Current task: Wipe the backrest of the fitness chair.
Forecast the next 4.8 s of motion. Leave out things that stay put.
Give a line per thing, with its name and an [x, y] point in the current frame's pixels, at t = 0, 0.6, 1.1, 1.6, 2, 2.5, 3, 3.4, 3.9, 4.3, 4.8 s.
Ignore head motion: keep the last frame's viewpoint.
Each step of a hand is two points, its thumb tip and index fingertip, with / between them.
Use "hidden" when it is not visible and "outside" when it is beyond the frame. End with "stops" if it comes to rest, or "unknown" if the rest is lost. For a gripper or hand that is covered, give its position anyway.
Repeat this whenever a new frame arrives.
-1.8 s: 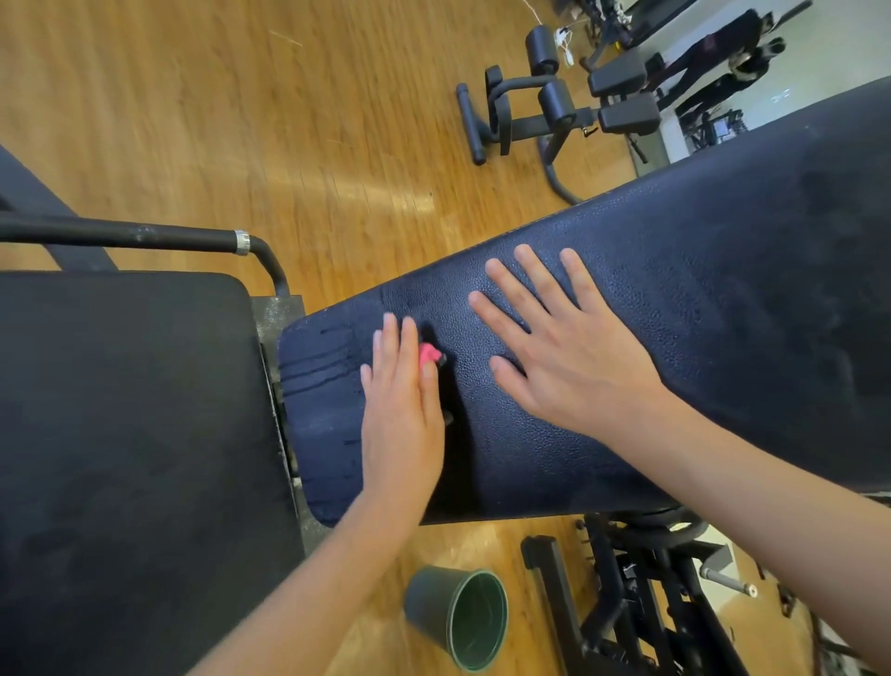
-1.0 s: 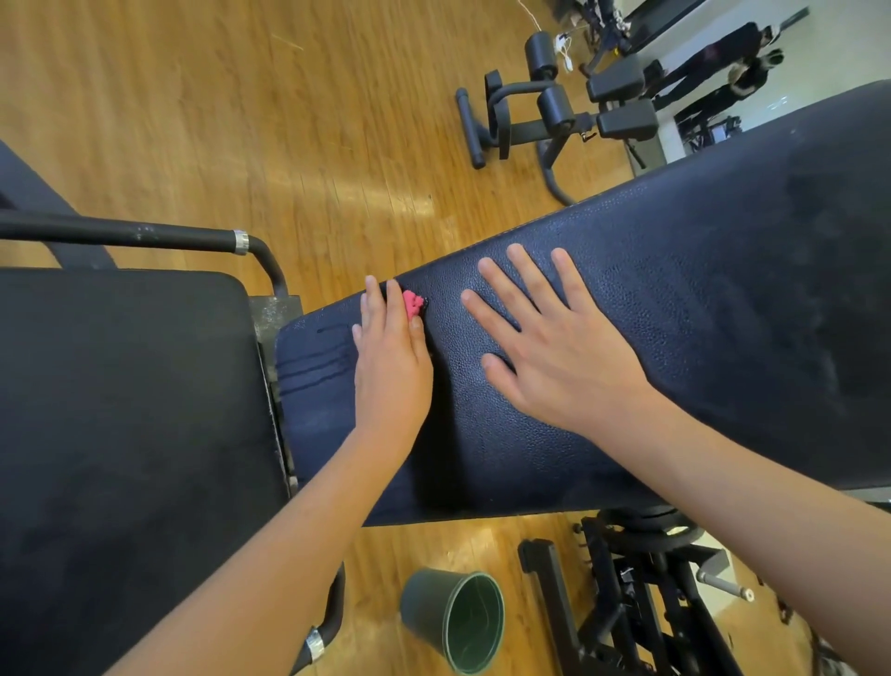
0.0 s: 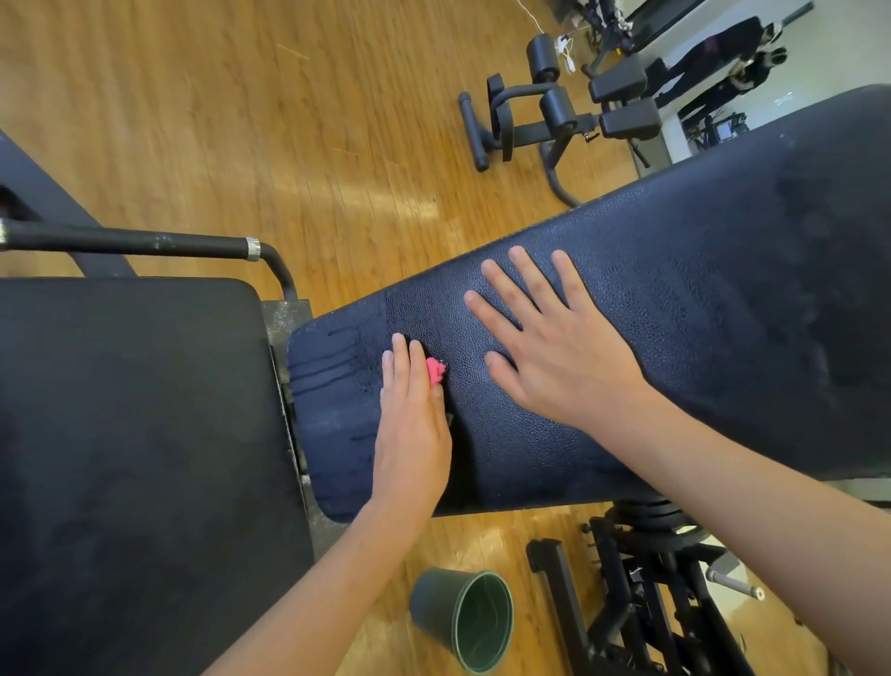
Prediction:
pink and grey cleaning cloth: [434, 372] [440, 405] [437, 406] [439, 430] [398, 326] [392, 297] [398, 325] [401, 317] [404, 331] [421, 388] [422, 386]
left hand: [430, 378]/[407, 333] [437, 416]/[420, 371] [437, 413]/[418, 371] [434, 429]/[417, 388] [396, 320]/[370, 288] [392, 305]/[375, 271] [394, 329]/[377, 298] [400, 331]/[381, 295] [402, 340]/[383, 303] [415, 414]/[401, 361] [428, 389]/[416, 349]

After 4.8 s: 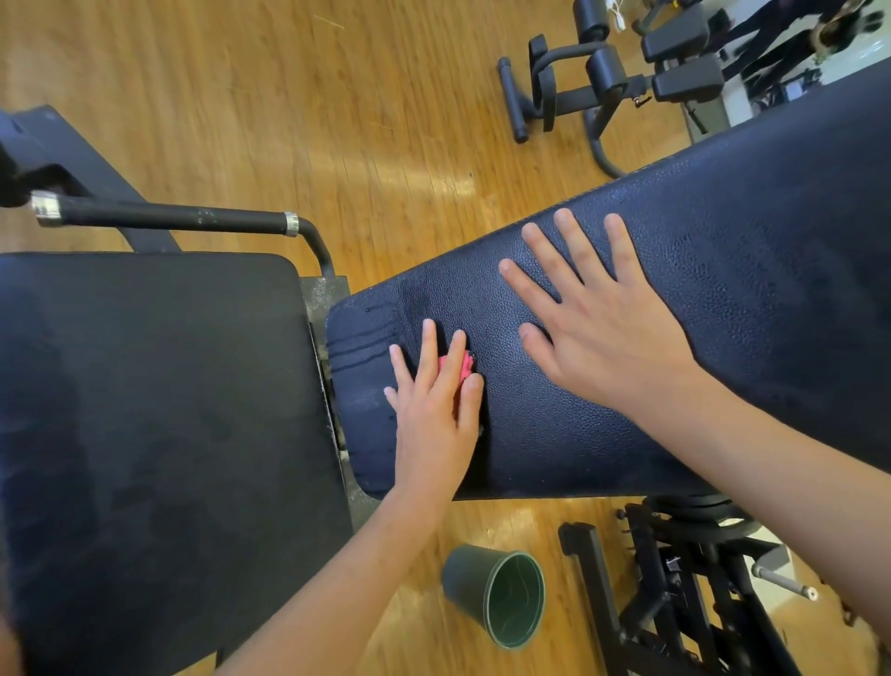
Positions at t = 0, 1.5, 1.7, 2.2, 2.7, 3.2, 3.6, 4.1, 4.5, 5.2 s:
pink and grey cleaning cloth: [464, 367] [464, 435] [408, 387] [403, 261] [414, 331] [411, 302] [416, 341] [429, 384] [434, 397] [436, 397]
left hand: [470, 370]/[457, 328] [460, 441]/[442, 397] [404, 385]/[385, 350] [400, 269]/[392, 241] [407, 342]/[399, 306] [409, 317]/[397, 280] [412, 345]/[398, 306] [425, 400]/[414, 358] [435, 406]/[419, 362] [435, 402]/[421, 364]

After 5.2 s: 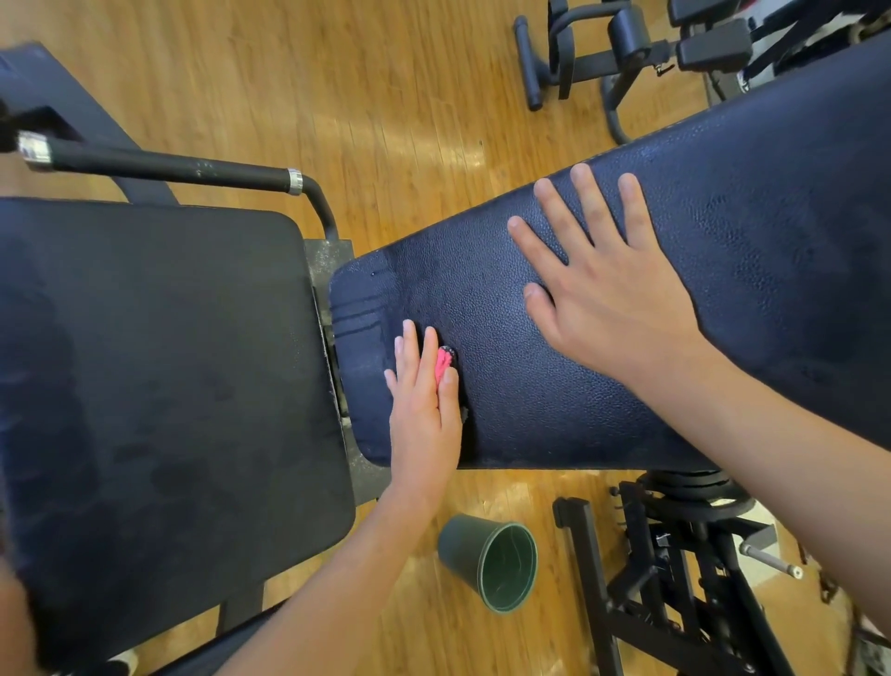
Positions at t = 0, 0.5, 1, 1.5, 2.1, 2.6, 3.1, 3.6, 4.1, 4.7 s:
pink and grey cleaning cloth: [443, 364] [454, 383] [447, 407] [387, 308] [381, 302] [392, 248] [400, 287] [403, 308] [411, 306] [407, 332]
left hand: [442, 368]/[428, 330] [456, 388]/[447, 343] [441, 406]/[431, 363] [386, 309]/[372, 276] [377, 300]/[362, 267] [386, 252]/[376, 228] [396, 286]/[381, 252] [403, 313]/[388, 280] [409, 313]/[395, 279] [405, 337]/[391, 303]
right hand: [529, 276]/[523, 206] [529, 274]/[524, 204] [526, 274]/[522, 204] [494, 342]/[481, 275] [465, 380]/[452, 305] [462, 378]/[449, 305] [459, 378]/[446, 303] stops

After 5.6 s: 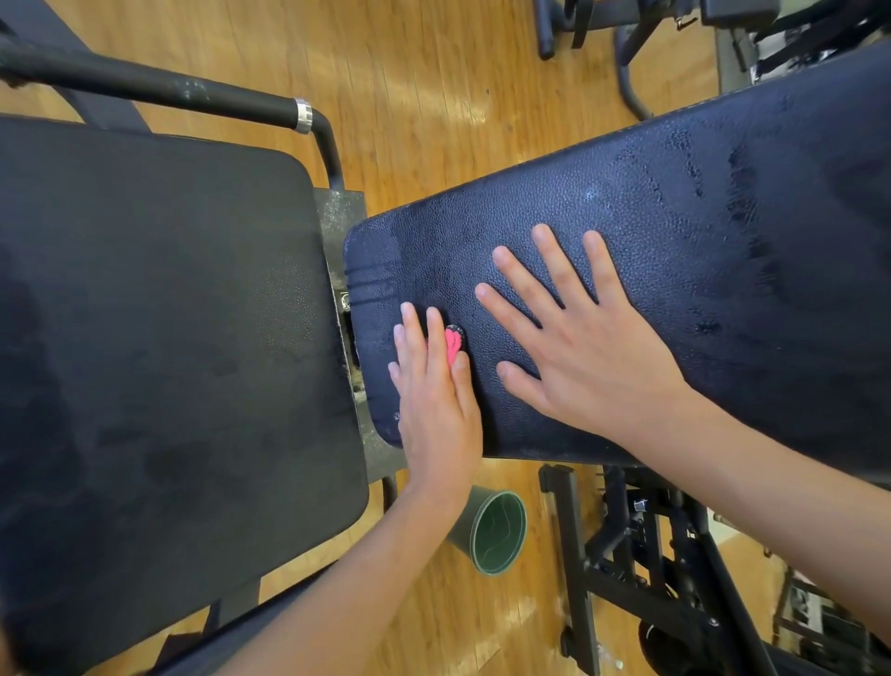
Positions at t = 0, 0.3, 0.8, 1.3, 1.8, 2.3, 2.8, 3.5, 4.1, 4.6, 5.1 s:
pink and grey cleaning cloth: [452, 344] [455, 384] [395, 198] [405, 247] [406, 220] [431, 341] [424, 310] [422, 366] [373, 211] [374, 284] [365, 256]
left hand: [453, 352]/[427, 312] [451, 388]/[427, 344] [394, 200]/[371, 168] [406, 257]/[387, 220] [404, 225]/[387, 192] [427, 339]/[404, 297] [424, 319]/[405, 279] [422, 362]/[406, 319] [374, 216]/[364, 190] [372, 281]/[347, 245] [367, 266]/[349, 234]

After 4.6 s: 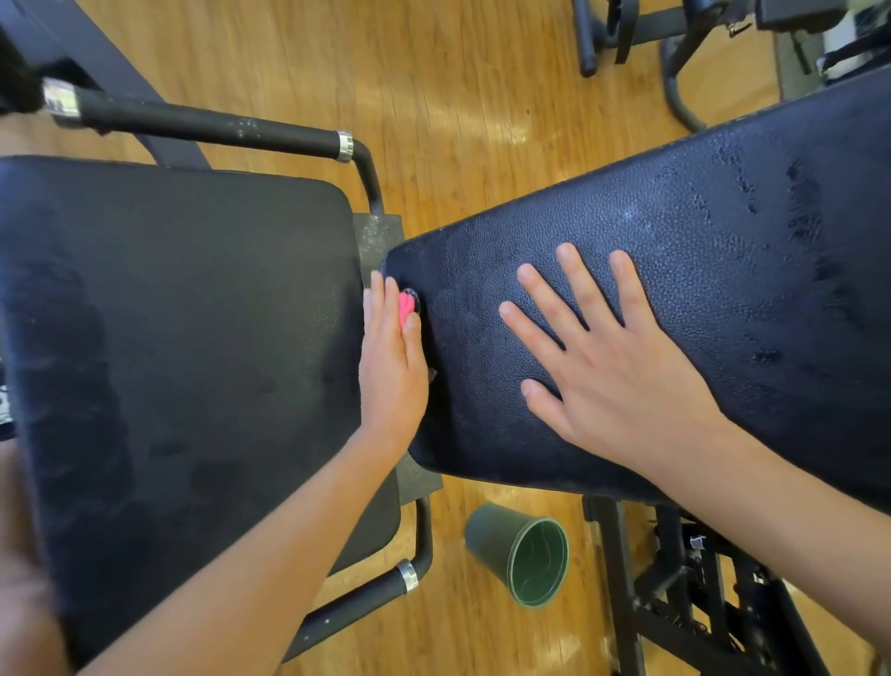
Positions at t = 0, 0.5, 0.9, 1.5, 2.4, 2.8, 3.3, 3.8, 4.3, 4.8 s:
pink and grey cleaning cloth: [406, 307] [399, 279] [427, 372] [418, 380] [396, 255] [411, 336] [386, 383] outside outside outside
left hand: [405, 304]/[382, 269] [400, 289]/[384, 258] [426, 379]/[409, 338] [420, 388]/[400, 349] [398, 263]/[387, 231] [411, 340]/[406, 302] [400, 397]/[402, 349] outside/[584, 675] outside outside
right hand: [522, 373]/[509, 287] [519, 374]/[507, 288] [520, 372]/[508, 287] [520, 371]/[507, 289] [521, 371]/[510, 289] [523, 367]/[513, 289] [507, 489]/[534, 411] outside outside outside

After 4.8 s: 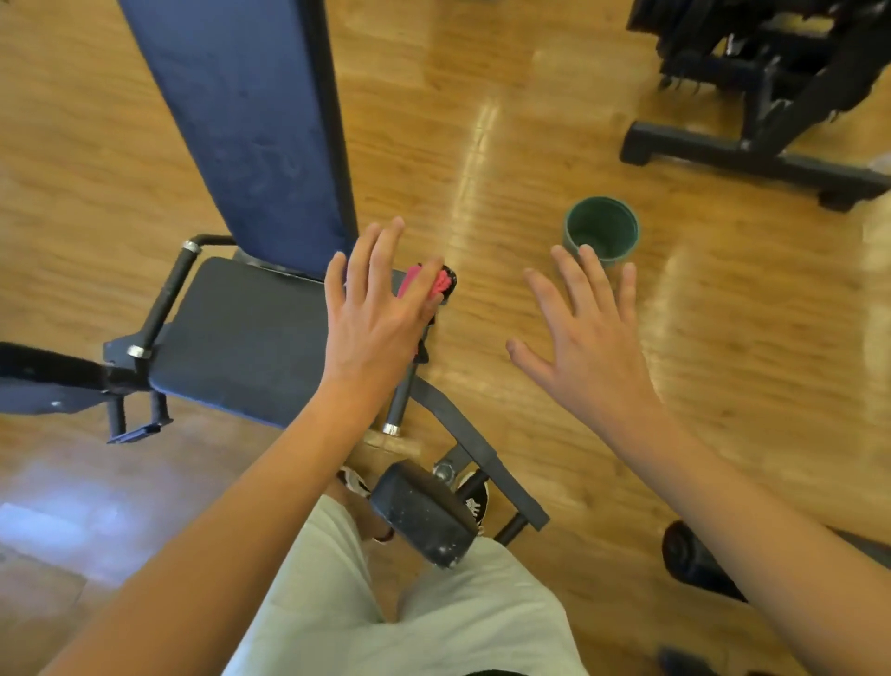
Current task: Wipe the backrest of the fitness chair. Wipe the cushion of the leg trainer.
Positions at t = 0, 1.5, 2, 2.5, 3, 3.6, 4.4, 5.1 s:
pink and grey cleaning cloth: [425, 284] outside outside outside outside outside outside outside
left hand: [430, 278]/[423, 256] outside outside outside outside outside outside outside
right hand: [516, 336]/[541, 273] outside outside outside outside outside outside outside

